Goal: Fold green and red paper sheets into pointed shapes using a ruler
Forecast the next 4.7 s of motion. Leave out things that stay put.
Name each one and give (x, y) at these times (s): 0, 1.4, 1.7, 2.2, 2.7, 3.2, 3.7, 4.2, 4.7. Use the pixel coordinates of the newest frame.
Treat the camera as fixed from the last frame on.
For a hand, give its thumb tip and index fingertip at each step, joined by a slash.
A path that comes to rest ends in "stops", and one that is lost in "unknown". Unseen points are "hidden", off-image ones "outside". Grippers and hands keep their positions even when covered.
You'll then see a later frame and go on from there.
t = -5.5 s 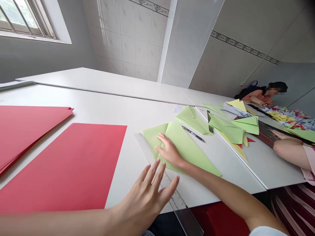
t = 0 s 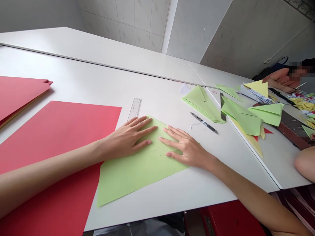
green paper sheet with folded corners: (147, 159) (148, 158) (147, 157) (144, 157) (146, 155) (148, 155) (145, 154) (146, 148) (151, 145)
clear plastic ruler: (134, 109) (134, 109) (134, 109) (134, 109) (134, 109) (134, 109) (134, 109) (127, 127) (129, 124)
left hand: (151, 143)/(158, 128) (154, 142)/(154, 123) (154, 137)/(153, 123) (153, 136)/(155, 121) (153, 134)/(155, 121) (152, 135)/(152, 121) (148, 131)/(150, 118) (135, 110)/(129, 103) (143, 110)/(138, 105)
right hand: (166, 155)/(159, 140) (164, 153)/(159, 134) (163, 153)/(161, 133) (148, 144)/(153, 121) (184, 149)/(181, 138) (179, 150)/(180, 134) (168, 153)/(172, 128) (179, 132)/(174, 126) (188, 127)/(182, 131)

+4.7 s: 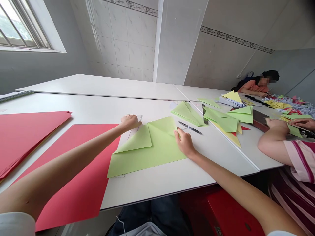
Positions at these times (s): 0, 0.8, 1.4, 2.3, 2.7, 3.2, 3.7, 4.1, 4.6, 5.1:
clear plastic ruler: (131, 135) (119, 130) (117, 132) (115, 135) (112, 136) (115, 134) (116, 148) (113, 152) (114, 163) hidden
left hand: (141, 124)/(137, 121) (136, 122)/(132, 120) (135, 123)/(132, 119) (134, 131)/(132, 127) (132, 131)/(129, 127) (133, 130)/(129, 126) (133, 131)/(129, 127) (119, 133)/(118, 124) (119, 131)/(119, 123) (119, 125)/(118, 118)
right hand: (175, 130)/(173, 135) (175, 130)/(177, 137) (175, 131)/(175, 137) (175, 131)/(175, 137) (176, 131)/(175, 127) (163, 142)/(166, 123) (71, 231)/(83, 182) (75, 232)/(93, 190) (109, 224)/(104, 217) unknown

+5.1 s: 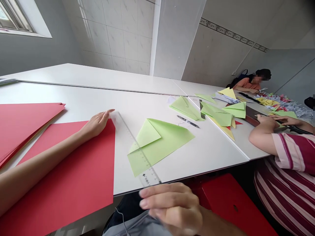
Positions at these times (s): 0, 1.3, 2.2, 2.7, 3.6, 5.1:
clear plastic ruler: hidden (172, 141) (167, 124) (165, 127) (164, 130) (170, 144)
left hand: (117, 118)/(116, 112) (145, 141)/(153, 130) (143, 143)/(151, 129) (143, 144)/(150, 128) (124, 142)/(131, 126) (137, 144)/(146, 132)

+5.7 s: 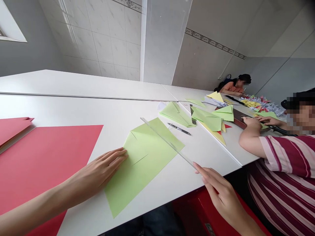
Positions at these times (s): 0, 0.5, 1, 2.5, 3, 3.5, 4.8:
green paper sheet with folded corners: (142, 163) (142, 172) (158, 173) (154, 166) (154, 164) stops
clear plastic ruler: (170, 144) (170, 154) (163, 159) (164, 160) (162, 161) (161, 162) (162, 159)
left hand: (114, 168)/(129, 160) (118, 178)/(129, 171) (143, 210)/(155, 197) (141, 167)/(147, 153) (143, 168)/(146, 153) (151, 161)/(146, 155) (157, 159)/(156, 141)
right hand: (205, 180)/(193, 164) (187, 173)/(182, 160) (182, 180)/(175, 165) (179, 187)/(175, 168) (176, 189)/(170, 170) (173, 192)/(166, 171) (175, 195)/(167, 169)

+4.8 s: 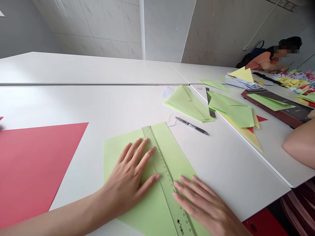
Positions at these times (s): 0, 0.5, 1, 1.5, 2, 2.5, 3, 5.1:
clear plastic ruler: (166, 177) (164, 173) (167, 176) (168, 176) (166, 178) (166, 178) (165, 178) (159, 171)

